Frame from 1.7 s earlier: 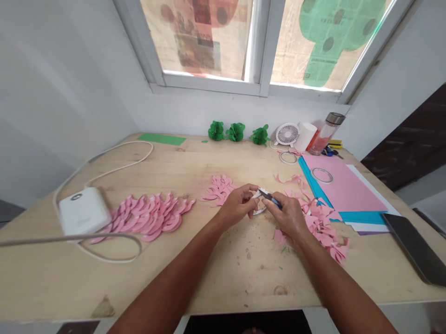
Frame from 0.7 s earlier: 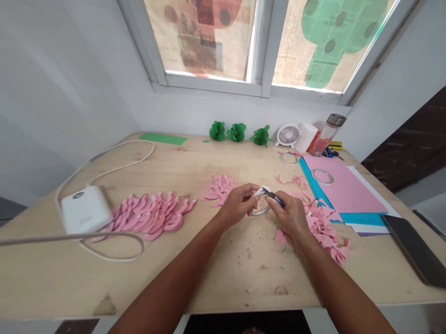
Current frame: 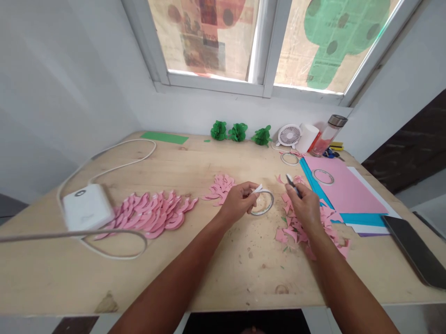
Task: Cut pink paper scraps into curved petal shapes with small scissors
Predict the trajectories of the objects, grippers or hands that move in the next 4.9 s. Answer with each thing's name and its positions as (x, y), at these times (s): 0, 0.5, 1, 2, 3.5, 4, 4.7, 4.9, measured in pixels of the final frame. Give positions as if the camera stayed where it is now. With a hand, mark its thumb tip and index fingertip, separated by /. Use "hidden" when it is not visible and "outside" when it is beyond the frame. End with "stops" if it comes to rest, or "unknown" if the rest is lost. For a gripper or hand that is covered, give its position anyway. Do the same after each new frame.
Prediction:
small blue-handled snips: (295, 187) (278, 194) (275, 197) stops
thin white tape roll: (261, 201) (260, 201) (260, 201) (262, 196) (267, 216) stops
left hand: (261, 197)/(263, 193) (260, 196)/(261, 192) (261, 195)/(262, 192) (259, 193)/(261, 186) (232, 183)/(236, 180) (218, 188)/(220, 187) (220, 202)/(218, 204) (219, 201)/(218, 204)
right hand: (283, 188)/(287, 199) (271, 196)/(278, 206) (269, 198)/(272, 206) (267, 199)/(274, 206) (268, 199)/(274, 206) (268, 200)/(271, 205) stops

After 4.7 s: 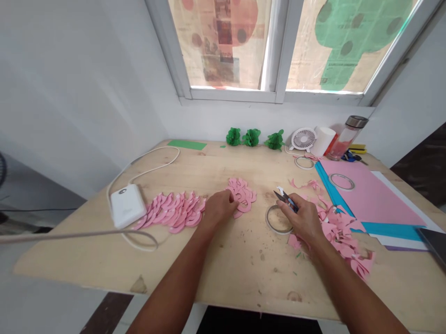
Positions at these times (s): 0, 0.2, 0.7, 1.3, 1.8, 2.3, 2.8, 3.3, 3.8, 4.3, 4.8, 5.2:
small blue-handled snips: (286, 200) (286, 200) (285, 201) (282, 202) (278, 207) (279, 207) (281, 205) (279, 206) (278, 207) (276, 208) stops
curved pink paper petal: hidden hidden (235, 201) (248, 200) (264, 222) (269, 225) (271, 221) (267, 217) (258, 208) (256, 210) (255, 213) (254, 215)
left hand: (234, 203)/(232, 205) (233, 202)/(232, 205) (237, 199)/(233, 200) (247, 198)/(244, 179) (266, 220)/(262, 185) (271, 225)/(268, 189) (278, 211)/(274, 211) (274, 209)/(272, 210) (266, 201)/(260, 194) (262, 198)/(264, 198) (265, 199)/(263, 202) (265, 201)/(262, 204)
right hand: (279, 203)/(283, 208) (278, 203)/(283, 209) (278, 204)/(283, 210) (275, 206)/(281, 212) (270, 211)/(276, 214) (273, 212)/(277, 216) (277, 211)/(277, 212) (277, 213)/(277, 214) stops

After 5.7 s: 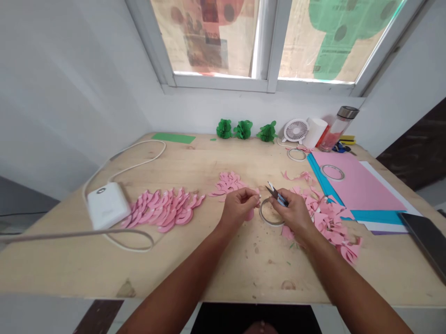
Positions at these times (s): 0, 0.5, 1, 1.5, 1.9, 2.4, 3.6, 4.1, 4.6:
curved pink paper petal: (250, 211) (260, 208) (259, 213) (259, 212) (261, 215) stops
left hand: (260, 197)/(258, 200) (266, 204)/(265, 209) (266, 206)/(266, 208) (265, 204)/(261, 192) (269, 208)/(266, 204) (270, 209)/(267, 207) (268, 210)/(269, 209) (269, 210)/(269, 209) (267, 207)/(268, 210)

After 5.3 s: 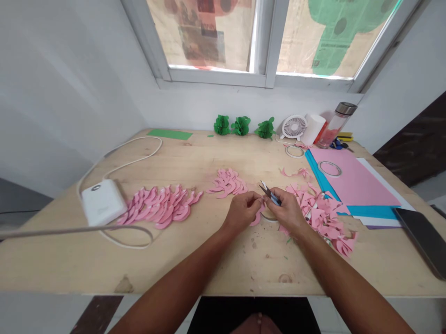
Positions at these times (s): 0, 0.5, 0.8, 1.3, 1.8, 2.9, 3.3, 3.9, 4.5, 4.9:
curved pink paper petal: (258, 213) (257, 213) (257, 212) (258, 212) (260, 212) (261, 214) (263, 208) (267, 202) (267, 205) (259, 199)
left hand: (262, 201)/(263, 207) (261, 201)/(261, 208) (261, 202)/(261, 207) (262, 200)/(261, 206) (266, 198)/(263, 199) (266, 200)/(262, 201) (263, 197)/(260, 198) (268, 201)/(264, 203) (267, 203)/(269, 202) (258, 199)/(262, 197)

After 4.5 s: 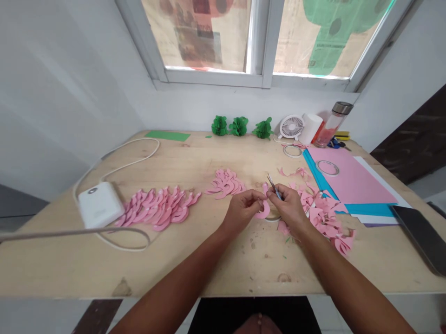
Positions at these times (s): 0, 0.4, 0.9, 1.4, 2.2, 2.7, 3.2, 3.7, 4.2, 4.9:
small blue-handled snips: (275, 189) (274, 190) (266, 196) (266, 197) (263, 200) stops
curved pink paper petal: (265, 205) (257, 199) (252, 196) (252, 198) (248, 198) (248, 199) (247, 199) (247, 199) (246, 199) (243, 197)
left hand: (265, 203)/(267, 201) (256, 199)/(260, 196) (251, 191)/(254, 189) (253, 190)/(255, 190) (251, 190)/(252, 190) (252, 191)/(253, 191) (251, 192)/(252, 193) (251, 192)/(251, 193) (252, 193)/(250, 195) (248, 188)/(247, 191)
right hand: (267, 194)/(269, 198) (267, 195)/(266, 195) (262, 201)/(262, 202) (262, 204)/(261, 204) stops

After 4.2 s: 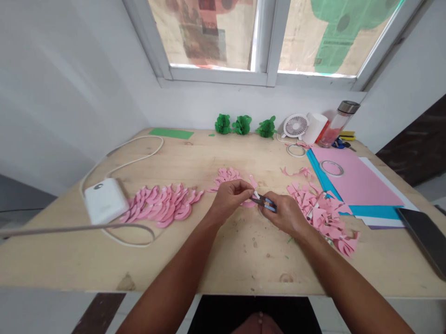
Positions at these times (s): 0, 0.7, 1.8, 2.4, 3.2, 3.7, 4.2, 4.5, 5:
small blue-handled snips: (264, 201) (263, 199) (273, 193) (271, 194) (274, 192) (271, 194) (271, 193) (274, 190) (276, 189)
curved pink paper petal: (249, 199) (246, 196) (260, 201) (262, 204) (260, 201) stops
left hand: (255, 193)/(253, 194) (251, 187)/(250, 191) (262, 199)/(261, 200) (264, 201)/(262, 203) (262, 200)/(261, 201) stops
right hand: (262, 207)/(264, 208) (263, 206)/(265, 207) (265, 198)/(264, 199) (266, 202)/(269, 204) (267, 197)/(266, 199) (266, 201)/(263, 200) (267, 201)/(265, 201) (267, 197)/(268, 199) (267, 196)/(270, 198)

